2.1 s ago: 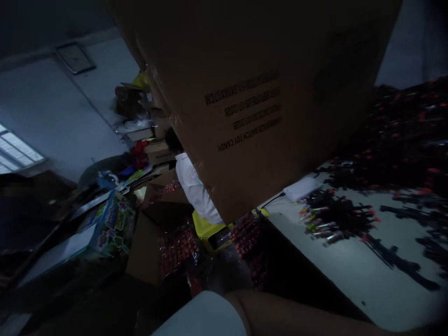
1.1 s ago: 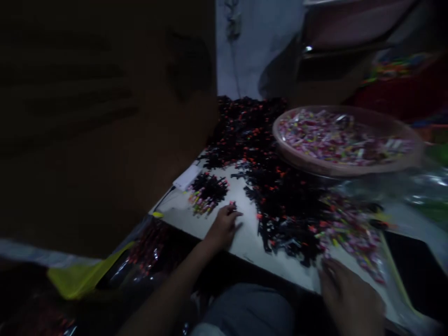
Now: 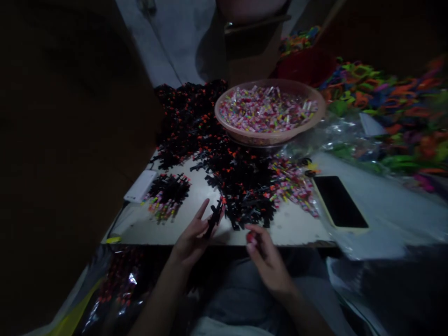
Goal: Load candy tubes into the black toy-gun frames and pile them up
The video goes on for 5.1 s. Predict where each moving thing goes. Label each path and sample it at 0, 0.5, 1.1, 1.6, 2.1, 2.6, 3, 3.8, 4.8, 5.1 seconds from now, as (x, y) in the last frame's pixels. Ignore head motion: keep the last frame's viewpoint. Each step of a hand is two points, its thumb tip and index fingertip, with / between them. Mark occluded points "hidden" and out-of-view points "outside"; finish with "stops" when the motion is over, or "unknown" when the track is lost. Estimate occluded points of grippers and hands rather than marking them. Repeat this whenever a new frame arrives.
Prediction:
black toy-gun frame with orange tips: (216, 217) (220, 230) (221, 235) (222, 234) (164, 193) hidden hidden hidden hidden hidden
black toy-gun frame with orange tips: hidden hidden hidden hidden hidden (234, 206) (230, 221) (224, 227) (224, 235) (223, 236)
clear candy tube: hidden hidden hidden hidden hidden (296, 213) (276, 235) (255, 245) (251, 248) (249, 249)
left hand: (209, 221)/(209, 200) (233, 236)/(230, 225) (238, 242)/(229, 229) (237, 239)/(230, 230) (172, 195)/(173, 196) (240, 206)/(235, 191) (236, 223)/(231, 220) (240, 238)/(232, 230) (243, 244)/(235, 237) (242, 239)/(240, 234)
right hand: (248, 243)/(245, 228) (251, 246)/(244, 231) (253, 247)/(254, 244) (245, 252)/(246, 251) (302, 212)/(307, 205) (299, 221)/(293, 217) (277, 235)/(273, 232) (254, 250)/(247, 242) (254, 248)/(247, 252) (243, 253)/(243, 249)

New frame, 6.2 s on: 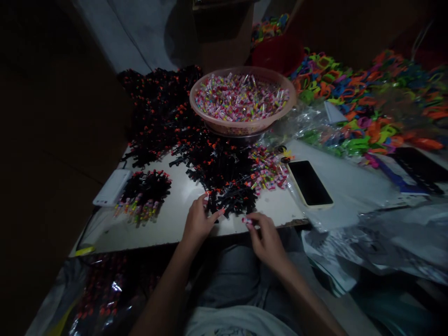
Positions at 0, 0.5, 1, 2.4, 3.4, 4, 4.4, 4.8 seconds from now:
black toy-gun frame with orange tips: (211, 206) (208, 215) (208, 223) (203, 228) hidden hidden hidden hidden
clear candy tube: (250, 222) (230, 236) (236, 235) (229, 234) hidden hidden hidden hidden
left hand: (221, 211)/(209, 194) (219, 224)/(213, 218) (227, 232)/(223, 224) (225, 234)/(224, 228) unknown
right hand: (252, 224)/(247, 219) (234, 241)/(231, 236) (238, 242)/(238, 237) (232, 242)/(229, 238) (258, 159)/(256, 156) (265, 184)/(259, 179) (276, 198)/(274, 190) (285, 211)/(282, 207)

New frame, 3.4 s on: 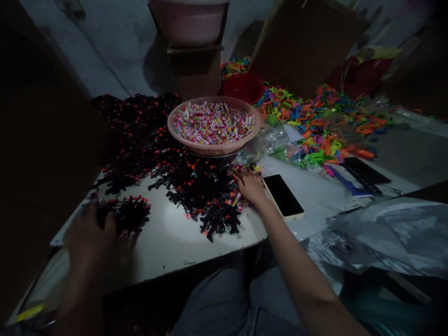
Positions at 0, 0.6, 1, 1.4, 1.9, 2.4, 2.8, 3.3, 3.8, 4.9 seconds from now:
black toy-gun frame with orange tips: hidden hidden hidden hidden hidden hidden (198, 223) (194, 227) (209, 244) (117, 217)
clear candy tube: hidden hidden hidden hidden hidden hidden (270, 199) (244, 244) (238, 252) hidden
right hand: (237, 178)/(236, 175) (245, 202)/(239, 197) (255, 215)/(253, 207) (264, 227)/(262, 223) (269, 193)/(283, 188) (269, 192)/(283, 188) (275, 205)/(270, 205) (242, 245)/(246, 245) (239, 256)/(241, 253) (255, 234)/(251, 225)

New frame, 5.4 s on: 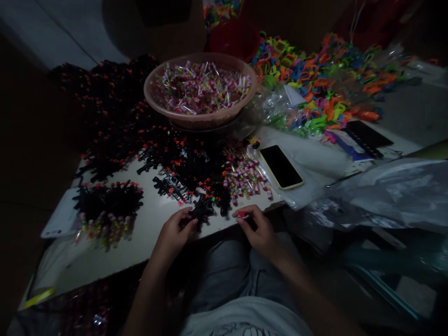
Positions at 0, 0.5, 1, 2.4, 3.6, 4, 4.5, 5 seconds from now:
black toy-gun frame with orange tips: (193, 216) (199, 226) (198, 232) (152, 212) (172, 212) (181, 219) (188, 225) (179, 226)
clear candy tube: (242, 215) (238, 220) (229, 230) (179, 231) (173, 252) (207, 238) (217, 243) (224, 234)
left hand: (196, 221)/(192, 209) (199, 233)/(197, 218) (217, 231)/(211, 225) (172, 217)/(166, 212) (169, 214)/(181, 223) (193, 222)/(194, 222) (206, 229)/(201, 229) (202, 226)/(197, 225)
right hand: (240, 219)/(238, 214) (229, 226)/(227, 210) (230, 235)/(228, 224) (233, 212)/(236, 198) (242, 204)/(243, 194) (211, 246)/(208, 238) (216, 247)/(212, 247) (229, 240)/(225, 230)

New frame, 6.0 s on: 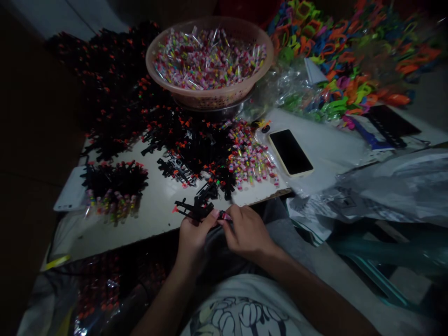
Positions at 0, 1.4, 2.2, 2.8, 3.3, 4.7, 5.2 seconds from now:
black toy-gun frame with orange tips: (195, 211) (190, 214) (123, 179) hidden hidden hidden hidden
black toy-gun frame with orange tips: hidden hidden (204, 194) (188, 200) (187, 214) (189, 209) (93, 183)
clear candy tube: hidden hidden (254, 190) (226, 215) (228, 220) (227, 221) hidden
left hand: (216, 211)/(213, 209) (216, 211)/(208, 200) (167, 188)/(153, 172) (205, 208)/(201, 205) (217, 221)/(208, 218) (211, 211)/(207, 211) (113, 184)/(81, 172)
right hand: (224, 219)/(226, 220) (227, 221)/(214, 212) (249, 190)/(254, 191) (229, 218)/(228, 215) (233, 228)/(231, 222) (218, 227)/(226, 206) (249, 191)/(244, 179)

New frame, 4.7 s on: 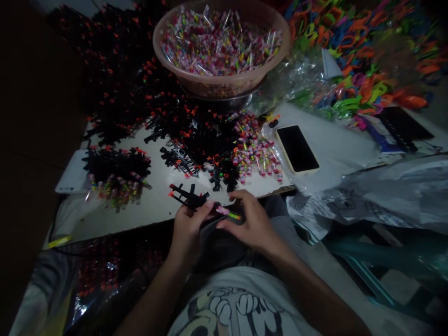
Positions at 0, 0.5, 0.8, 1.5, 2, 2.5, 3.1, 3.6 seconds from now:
black toy-gun frame with orange tips: (191, 198) (94, 166) hidden hidden hidden hidden hidden hidden
black toy-gun frame with orange tips: hidden hidden (176, 162) (174, 176) (177, 196) (175, 199) (180, 200) (179, 203)
clear candy tube: hidden hidden hidden (249, 188) (229, 202) (203, 211) (204, 211) (209, 212)
left hand: (213, 202)/(209, 202) (114, 168)/(82, 154) (188, 174)/(187, 164) (175, 177)/(174, 166) (172, 194)/(180, 176) (165, 205)/(171, 192) (190, 214)/(192, 201) (198, 215)/(195, 206)
right hand: (220, 218)/(228, 198) (252, 185)/(248, 173) (251, 186)/(245, 179) (245, 190)/(242, 185) (229, 206)/(224, 201) (206, 215)/(199, 214) (205, 217)/(203, 209) (212, 216)/(210, 211)

